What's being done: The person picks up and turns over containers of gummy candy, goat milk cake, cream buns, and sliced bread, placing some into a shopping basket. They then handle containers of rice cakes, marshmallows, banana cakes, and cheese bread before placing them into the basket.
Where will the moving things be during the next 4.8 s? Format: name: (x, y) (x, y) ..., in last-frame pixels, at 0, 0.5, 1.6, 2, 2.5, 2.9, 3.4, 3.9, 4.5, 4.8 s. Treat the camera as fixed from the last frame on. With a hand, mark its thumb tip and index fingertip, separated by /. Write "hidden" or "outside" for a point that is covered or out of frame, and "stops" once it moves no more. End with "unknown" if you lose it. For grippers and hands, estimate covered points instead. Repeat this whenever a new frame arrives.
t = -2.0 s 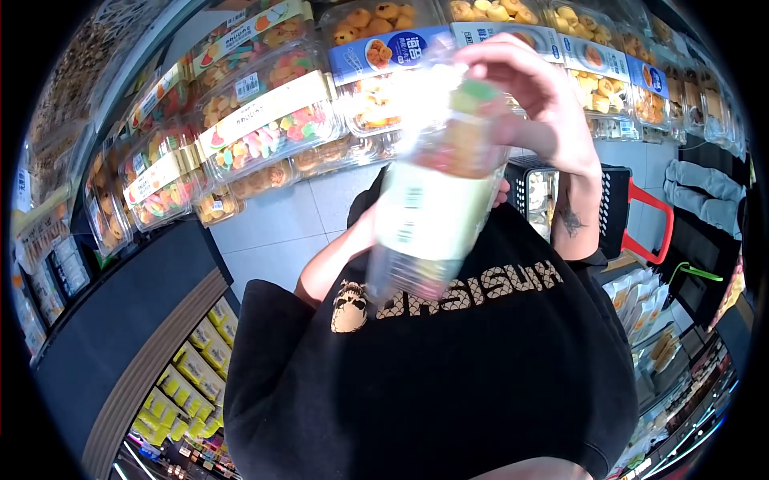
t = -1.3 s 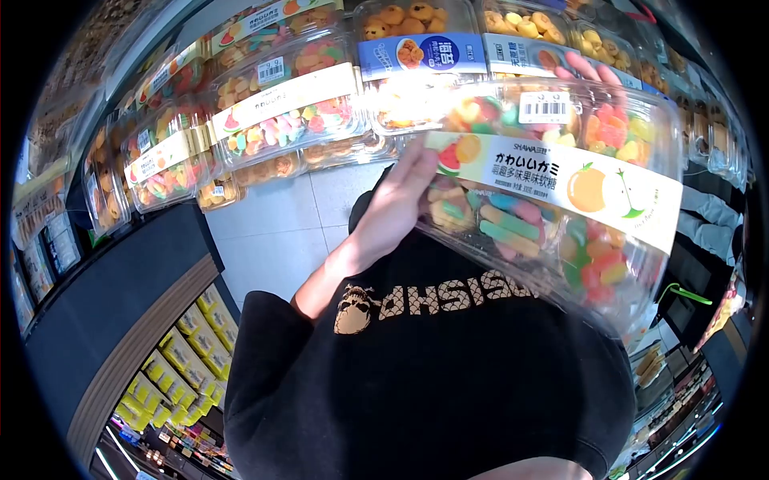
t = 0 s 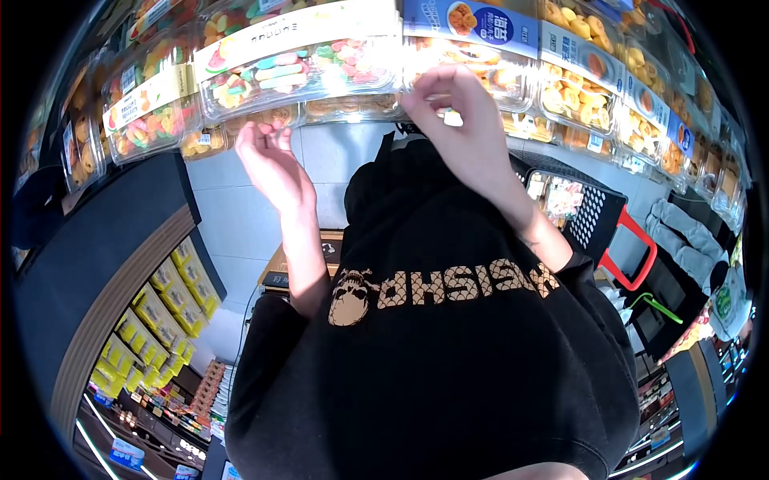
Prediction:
clear box of pastel marshmallows: hidden (468, 117) (562, 218) (600, 245) (589, 256) (582, 257) (580, 255) (577, 252) stops
left hand: (258, 127)/(258, 118) (425, 127)/(424, 132) (512, 213)/(502, 196) (562, 271)/(552, 230) (555, 261)/(545, 235) (540, 260)/(531, 248) (545, 262)/(535, 246) (536, 255)/(536, 242) stops
right hand: (410, 108)/(418, 91) (492, 132)/(512, 123) (601, 226)/(601, 198) (629, 240)/(627, 231) (622, 251)/(618, 242) (617, 255)/(616, 241) (614, 254)/(612, 237) (611, 246)/(606, 226) (609, 242)/(603, 219) (610, 242)/(604, 213)

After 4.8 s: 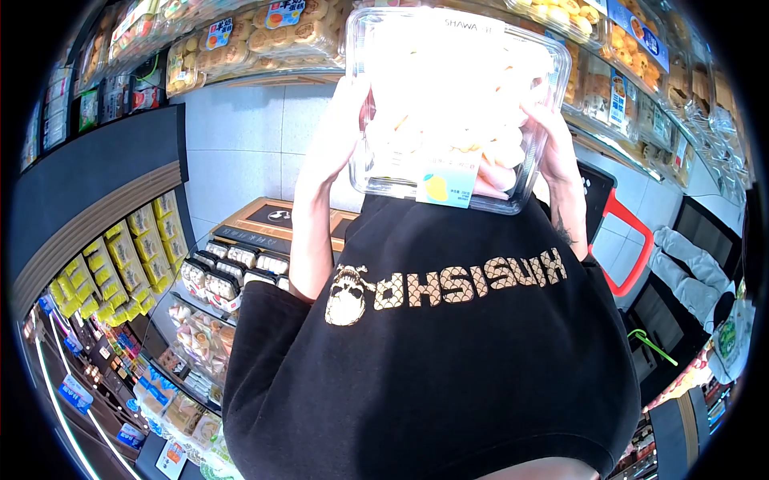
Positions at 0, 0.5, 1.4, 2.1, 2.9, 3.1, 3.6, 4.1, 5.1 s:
clear box of pastel marshmallows: (453, 108) (455, 105) (472, 100) (477, 96) (483, 121) (481, 122) (473, 122) (423, 95) (503, 123)
left hand: (361, 82)/(377, 92) (366, 83)/(376, 75) (399, 164)/(391, 88) (404, 135)/(385, 75) (368, 80)/(387, 80) (354, 78)/(383, 75) (375, 90)/(395, 86) (419, 93)/(470, 96) (438, 132)/(451, 107)
right hand: (526, 106)/(518, 82) (530, 105)/(517, 85) (565, 102)/(541, 89) (566, 106)/(541, 89) (583, 153)/(555, 127) (547, 190)/(547, 167) (565, 99)/(536, 78) (533, 30)/(509, 26) (542, 123)/(525, 110)

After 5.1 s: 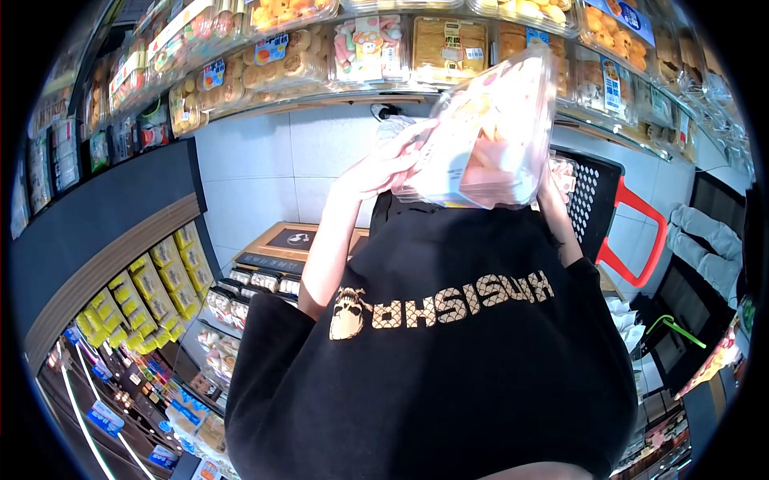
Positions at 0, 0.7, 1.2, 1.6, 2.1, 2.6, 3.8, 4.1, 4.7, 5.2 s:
clear box of pastel marshmallows: (487, 134) (362, 46) stops
clear box of golden cheese bread: (531, 46) (531, 46) (531, 46) (531, 46) (531, 46) (531, 46) (528, 112) (524, 124) (452, 137) (434, 129)
left hand: (419, 156)/(433, 127) (338, 63)/(332, 55) (345, 81)/(349, 85) (331, 73)/(339, 80) (343, 65)/(354, 75) (414, 68)/(419, 73) (465, 128)/(467, 114) (473, 118)/(472, 89) (385, 128)/(392, 103) (373, 118)/(384, 96)
right hand: (528, 126)/(511, 115) (425, 56)/(417, 62) (401, 68)/(402, 72) (402, 64)/(404, 69) (411, 69)/(412, 75) (529, 97)/(524, 94) (557, 123)/(551, 119) (578, 141)/(576, 120) unknown

